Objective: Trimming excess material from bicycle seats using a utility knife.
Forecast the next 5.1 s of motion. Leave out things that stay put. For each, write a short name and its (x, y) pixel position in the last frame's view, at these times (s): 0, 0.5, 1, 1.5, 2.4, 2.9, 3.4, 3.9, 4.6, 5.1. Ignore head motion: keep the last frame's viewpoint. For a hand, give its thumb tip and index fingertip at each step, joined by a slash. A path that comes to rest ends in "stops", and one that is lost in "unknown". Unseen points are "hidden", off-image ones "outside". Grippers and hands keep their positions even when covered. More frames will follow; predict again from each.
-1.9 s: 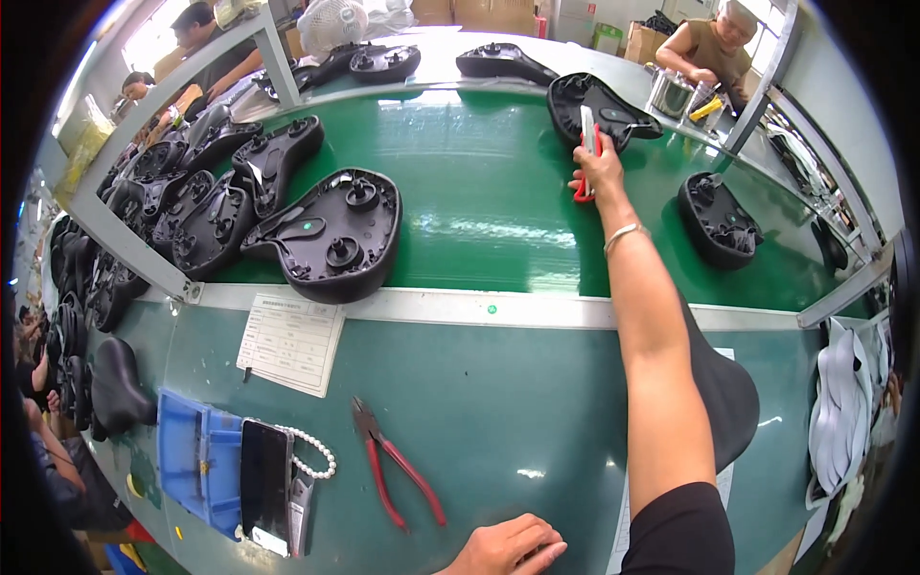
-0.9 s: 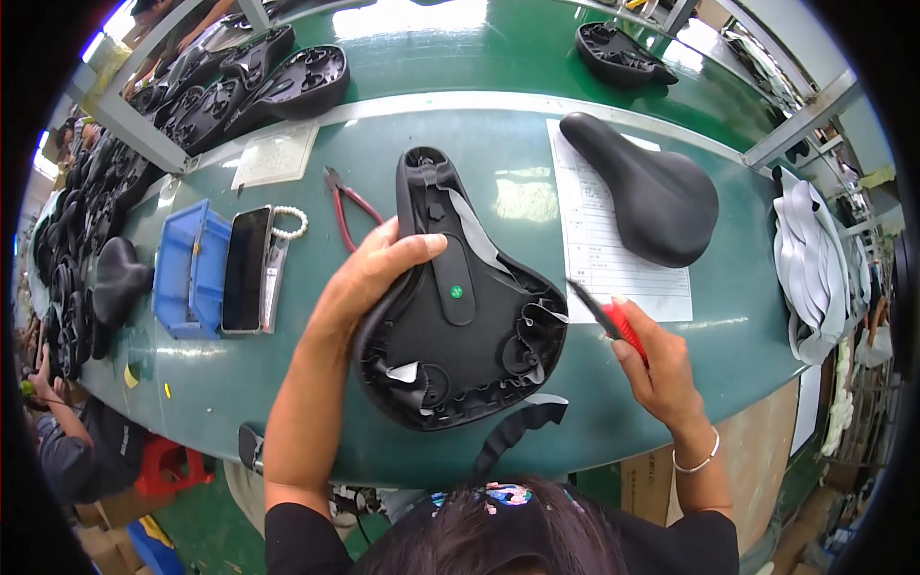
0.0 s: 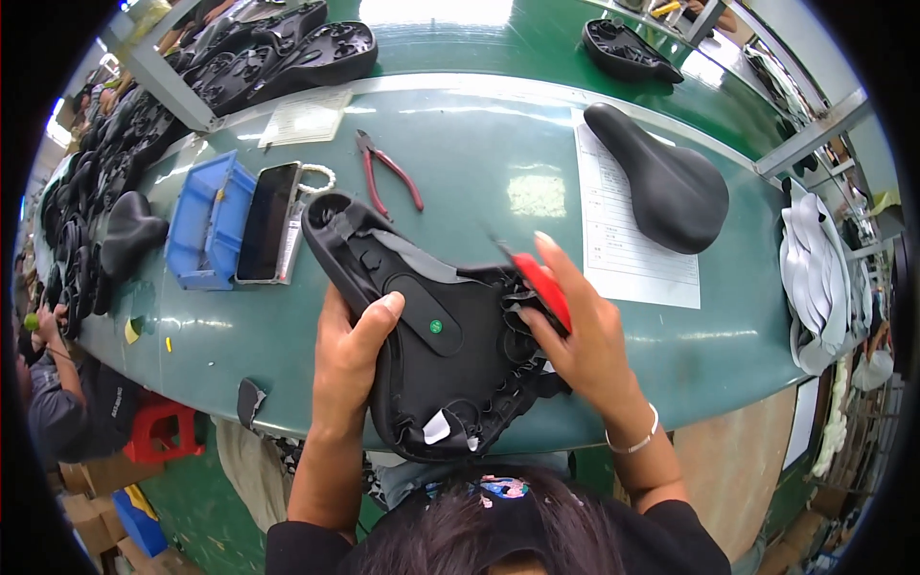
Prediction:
red utility knife: (538, 283) (551, 283) (621, 298) (560, 316) (551, 300) (591, 363) (578, 433) (577, 253) (541, 389) (633, 371)
black bicycle seat with green sticker: (436, 338) (438, 351) (453, 332) (458, 326) (488, 387) (496, 395) (491, 393) (465, 333) (447, 332) (284, 29)
black and grey trimmed strip: hidden (518, 302) (513, 238) (431, 198) (394, 360) (489, 323) (275, 184) (308, 411) hidden hidden
left hand: (389, 293)/(386, 262) (505, 296)/(499, 279) (493, 251)/(468, 283) (395, 189)/(425, 207) (338, 390)/(408, 407) (458, 330)/(434, 312) (156, 198)/(171, 206) (298, 389)/(281, 365) (491, 376)/(491, 370) (408, 268)/(381, 267)
right hand: (528, 311)/(546, 239) (547, 335)/(563, 263) (623, 317)/(626, 270) (581, 354)/(564, 302) (582, 306)/(539, 289) (625, 390)/(595, 342) (585, 459)/(588, 410) (542, 275)/(572, 233) (574, 399)/(518, 381) (621, 396)/(621, 347)

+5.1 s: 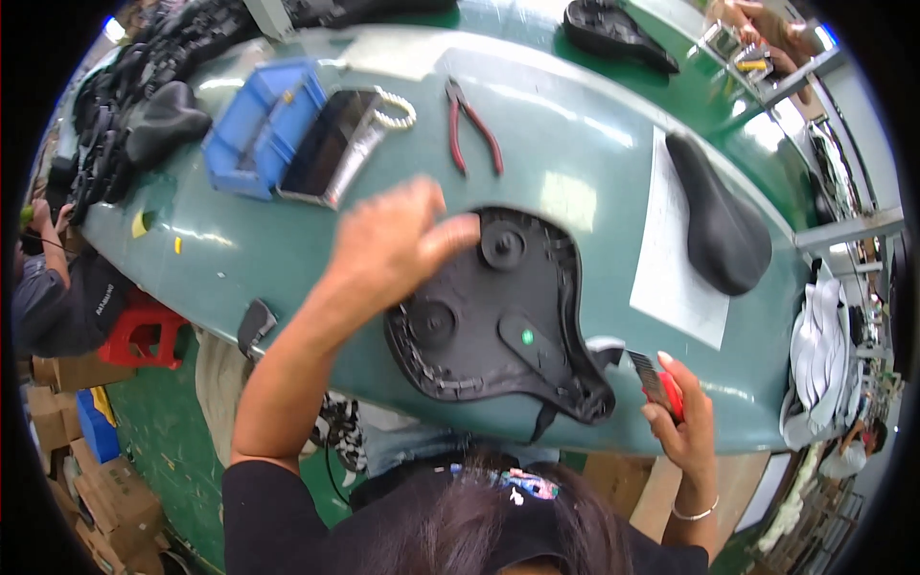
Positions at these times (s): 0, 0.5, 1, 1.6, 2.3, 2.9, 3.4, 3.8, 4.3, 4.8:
red utility knife: (660, 388) (678, 251) (580, 40) (671, 279) (615, 313) (599, 265) (644, 330) (580, 367) (586, 326) (613, 296)
black bicycle seat with green sticker: (615, 33) (615, 33) (587, 14) (583, 214) (547, 243) (498, 320) (510, 331) (555, 307) (499, 288) (617, 331)
black and grey trimmed strip: hidden hidden hidden hidden hidden hidden (562, 296) (482, 185) (512, 133) (421, 359)
left hand: (468, 226)/(435, 218) (534, 109)/(542, 120) (568, 192)/(571, 186) (496, 92)/(544, 131) (562, 176)/(541, 177) (440, 243)/(427, 222) (547, 287)/(521, 289) (446, 123)/(436, 210) (521, 147)/(492, 166) (284, 345)/(341, 431)
right hand: (639, 410)/(657, 362) (658, 265)/(674, 237) (565, 33)/(572, 31) (645, 286)/(652, 284) (619, 353)/(619, 303) (581, 291)/(611, 237) (623, 354)/(649, 300) (581, 406)/(591, 356) (592, 367)/(603, 314) (640, 306)/(606, 278)

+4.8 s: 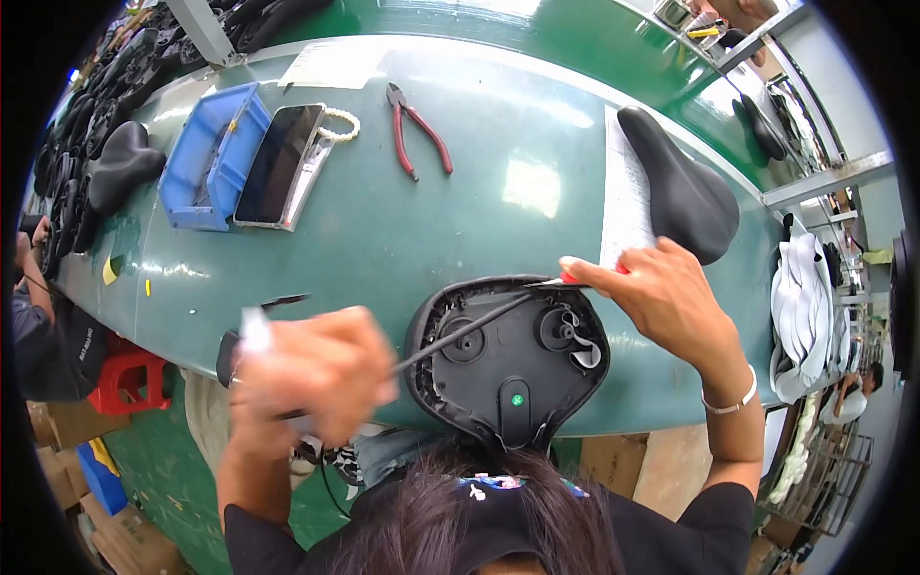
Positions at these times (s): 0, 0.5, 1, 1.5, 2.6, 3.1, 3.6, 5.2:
red utility knife: (582, 279) (612, 345) (610, 408) (683, 362) (617, 339) (573, 332) (528, 289) (564, 296)
black bicycle seat with green sticker: (507, 359) (527, 357) (539, 367) (536, 219) outside stops
black bicycle seat: (684, 191) (684, 191) (684, 191) (684, 191) (446, 288) (443, 279) (423, 328) (455, 303)
black and grey trimmed strip: (388, 371) (519, 276) (549, 156) (356, 183) hidden hidden hidden hidden
left hand: (253, 378)/(326, 448) (499, 288)/(489, 256) outside/(476, 37) (466, 151)/(450, 161) (436, 192)/(438, 194) (466, 182)/(446, 179) (379, 242)/(366, 234) (493, 262)/(481, 243)
right hand: (611, 285)/(572, 261) (637, 375)/(630, 329) (602, 439)/(630, 391) (665, 365)/(681, 350) (587, 363)/(607, 305) (579, 363)/(566, 315) (532, 306)/(554, 249) (590, 328)/(571, 275)

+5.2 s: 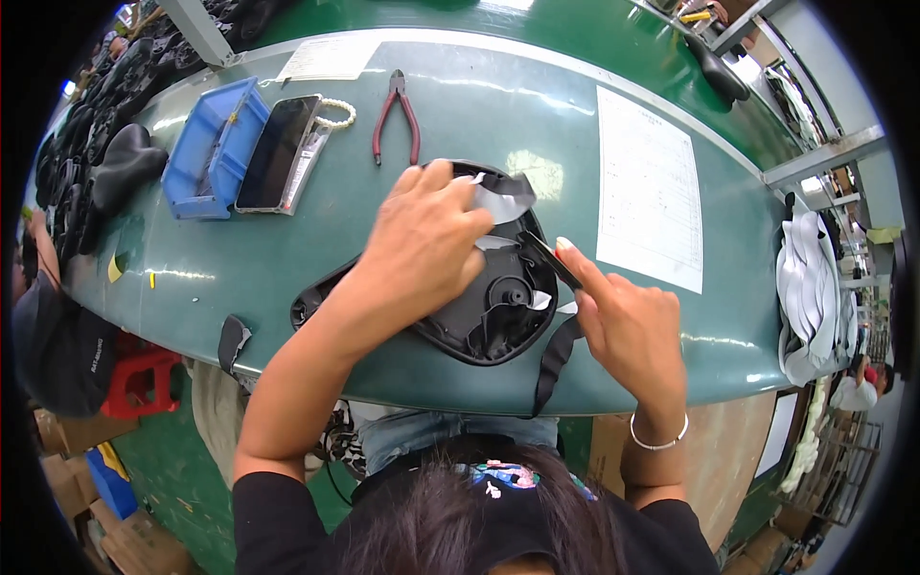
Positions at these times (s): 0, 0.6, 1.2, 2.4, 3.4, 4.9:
red utility knife: (561, 269) (574, 300) (618, 286) (708, 208) (685, 197) (694, 210)
black bicycle seat: (453, 280) (479, 357) (492, 301) (509, 298) (429, 4) (429, 4)
black and grey trimmed strip: (500, 201) (417, 257) (449, 176) (449, 176) (449, 176) (201, 401)
left hand: (488, 234)/(475, 217) (319, 194)/(350, 260) (446, 310)/(429, 265) (470, 328)/(457, 261) (651, 319)/(657, 235) (207, 396)/(186, 399)
right hand: (588, 301)/(566, 247) (614, 328)/(575, 288) (628, 302)/(605, 254) (686, 233)/(703, 208) (669, 200)/(672, 185) (684, 204)/(688, 194)

